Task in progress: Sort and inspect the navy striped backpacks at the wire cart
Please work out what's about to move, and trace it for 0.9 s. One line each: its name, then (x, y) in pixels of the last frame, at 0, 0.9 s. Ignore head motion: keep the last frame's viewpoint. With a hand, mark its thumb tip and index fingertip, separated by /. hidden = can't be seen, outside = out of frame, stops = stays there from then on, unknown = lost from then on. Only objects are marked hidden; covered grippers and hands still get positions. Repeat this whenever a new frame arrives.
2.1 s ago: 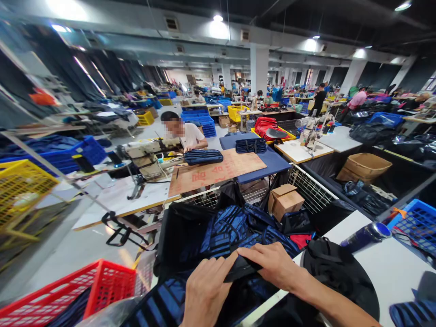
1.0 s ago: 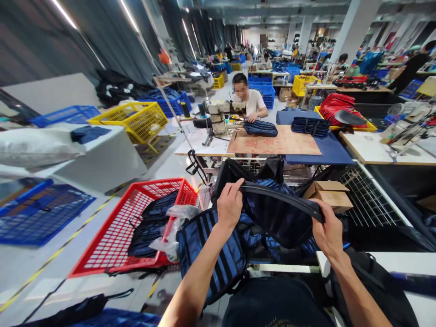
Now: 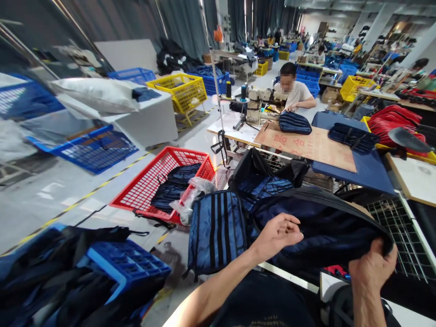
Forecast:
navy striped backpack: (320, 232) (288, 218)
left hand: (307, 239)/(300, 226) (277, 176)/(273, 183)
right hand: (377, 236)/(376, 232) (307, 240)/(302, 228)

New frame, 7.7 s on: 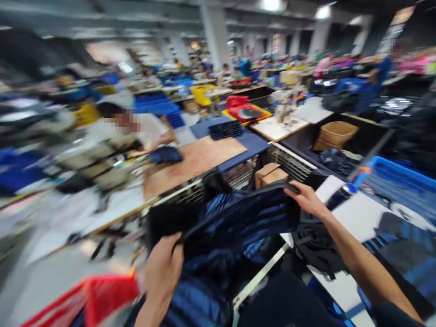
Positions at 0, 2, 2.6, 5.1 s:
navy striped backpack: (238, 229) (212, 243) (204, 229) outside
left hand: (186, 239)/(188, 236) (179, 238)/(179, 228) (150, 246)/(129, 252) outside
right hand: (287, 190)/(285, 189) (251, 226)/(248, 204) (241, 224)/(240, 227) unknown

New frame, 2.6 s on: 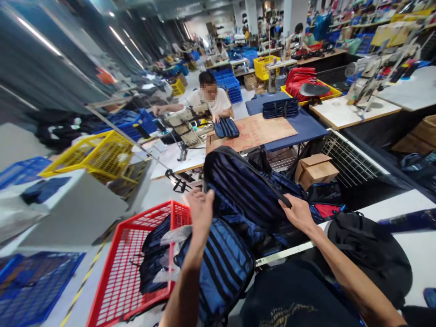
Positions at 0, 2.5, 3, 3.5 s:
navy striped backpack: (245, 193) (212, 264) stops
navy striped backpack: hidden hidden (280, 215) (271, 207)
left hand: (213, 190)/(201, 188) (243, 281)/(246, 271) unknown

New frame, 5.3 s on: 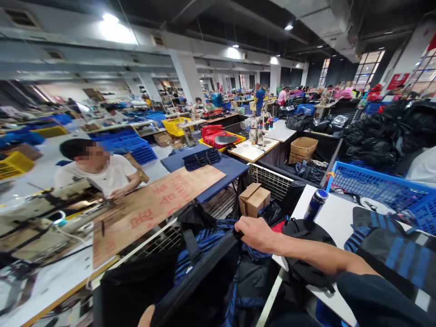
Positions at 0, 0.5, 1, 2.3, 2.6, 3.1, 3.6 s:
navy striped backpack: (204, 282) (227, 281) (204, 293) (213, 276) (196, 296) (208, 293) (214, 310)
right hand: (237, 236)/(233, 231) (237, 232)/(224, 228) (252, 215)/(246, 210) (220, 259)/(211, 249) (223, 266)/(216, 261) (222, 276)/(208, 276) (231, 287)/(214, 293)

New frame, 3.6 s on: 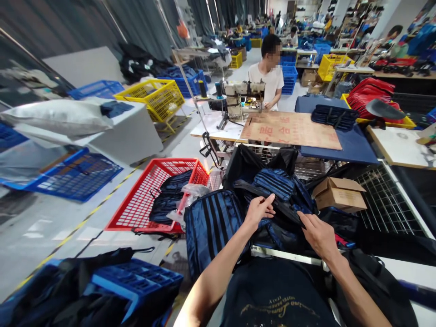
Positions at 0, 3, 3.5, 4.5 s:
navy striped backpack: (272, 213) (209, 227) stops
navy striped backpack: hidden (293, 211) (293, 209) (284, 216)
left hand: (275, 194)/(272, 205) (273, 237)/(272, 234) (289, 226)/(288, 221) (247, 191)/(255, 187)
right hand: (305, 223)/(295, 212) (294, 215)/(295, 216) (293, 219)/(294, 229) (313, 222)/(320, 221)

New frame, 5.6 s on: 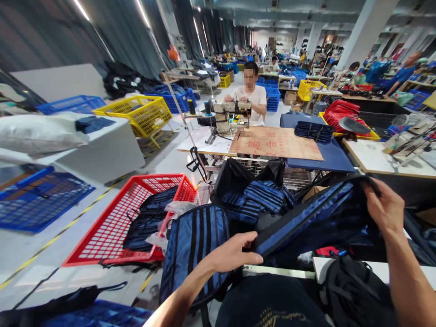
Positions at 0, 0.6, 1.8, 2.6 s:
navy striped backpack: (317, 223) (287, 230) (263, 193) (271, 218)
left hand: (261, 261)/(259, 253) (268, 214)/(276, 215) (224, 182)/(220, 176) (270, 200)/(270, 208)
right hand: (365, 182)/(362, 176) (309, 221)/(303, 205) unknown

